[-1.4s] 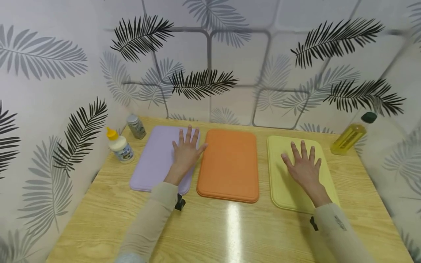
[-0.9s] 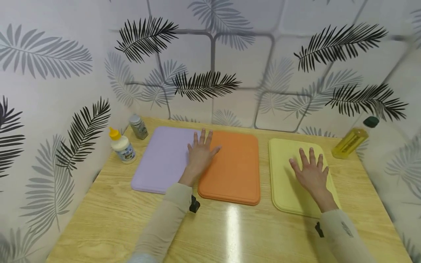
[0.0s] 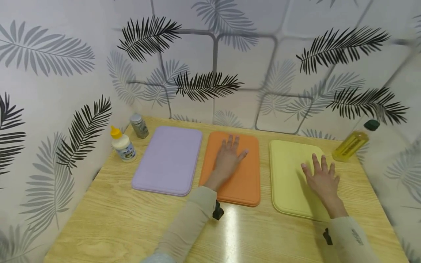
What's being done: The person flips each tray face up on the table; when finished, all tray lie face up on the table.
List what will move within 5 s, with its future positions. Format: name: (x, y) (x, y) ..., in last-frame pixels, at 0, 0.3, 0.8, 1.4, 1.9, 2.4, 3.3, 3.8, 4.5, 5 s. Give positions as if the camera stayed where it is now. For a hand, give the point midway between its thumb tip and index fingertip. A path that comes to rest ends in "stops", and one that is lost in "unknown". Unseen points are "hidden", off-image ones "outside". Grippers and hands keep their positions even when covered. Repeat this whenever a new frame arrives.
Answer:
yellow tray: (303, 178) (303, 178) (303, 178) (303, 178) (303, 178) (303, 178) (303, 178) (306, 177) (307, 173) (308, 171)
left hand: (242, 142) (252, 144) (264, 151) (274, 161) (274, 170) (275, 174) (273, 177) (274, 175) (274, 173) (275, 170)
right hand: (302, 157) (305, 158) (306, 160) (307, 163) (305, 166) (305, 166) (318, 165) (325, 162) (325, 156) (326, 150)

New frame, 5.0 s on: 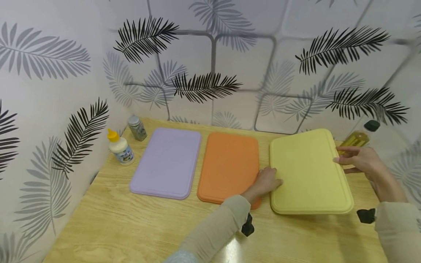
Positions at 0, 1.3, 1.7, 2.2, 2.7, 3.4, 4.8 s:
yellow tray: (309, 172) (308, 167) (308, 165) (304, 162) (302, 161) (296, 161) (289, 165)
left hand: (275, 172) (282, 180) (289, 182) (302, 172) (301, 167) (294, 164) (271, 167)
right hand: (325, 151) (320, 137) (314, 131) (305, 129) (300, 129) (287, 129) (283, 137)

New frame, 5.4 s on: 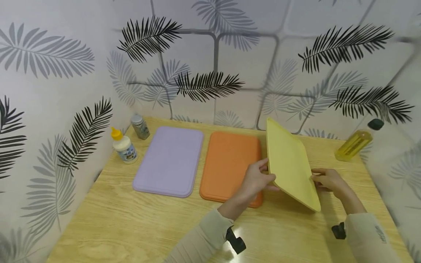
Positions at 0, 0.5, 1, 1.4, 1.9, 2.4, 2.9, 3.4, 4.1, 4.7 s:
yellow tray: (291, 166) (292, 168) (299, 178) (301, 180) (308, 179) stops
left hand: (269, 165) (270, 166) (268, 164) (266, 167) (274, 161) (271, 172) (271, 174) (267, 167) (227, 148) (219, 154)
right hand: (305, 170) (304, 175) (314, 179) (322, 179) (328, 176) stops

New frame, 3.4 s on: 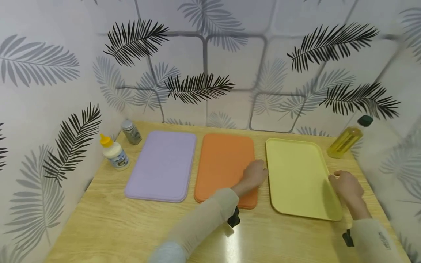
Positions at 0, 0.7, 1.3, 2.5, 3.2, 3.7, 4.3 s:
left hand: (261, 167) (220, 150) (212, 156) (208, 160) (206, 159) (208, 158) (209, 163)

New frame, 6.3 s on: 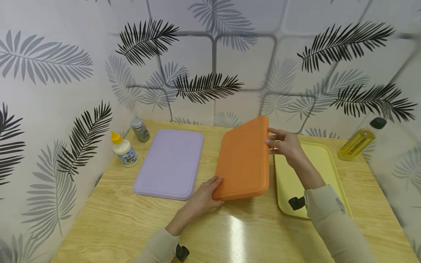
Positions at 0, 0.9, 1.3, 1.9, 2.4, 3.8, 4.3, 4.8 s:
left hand: (223, 185) (226, 186) (228, 189) (234, 184) (236, 172) (218, 164) (210, 164) (207, 157)
right hand: (263, 134) (258, 127) (255, 125) (254, 121) (249, 121) (257, 160) (257, 165) (260, 166)

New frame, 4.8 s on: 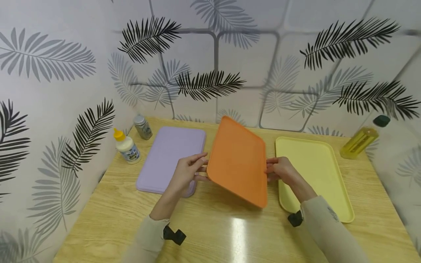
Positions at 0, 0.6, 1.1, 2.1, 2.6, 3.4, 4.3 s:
orange tray: (239, 161) (239, 172) (239, 168) stops
left hand: (208, 154) (213, 152) (213, 155) (214, 156) (214, 155) (173, 146) (165, 150)
right hand: (261, 163) (265, 166) (265, 160) (266, 160) (267, 162) (253, 151) (205, 152)

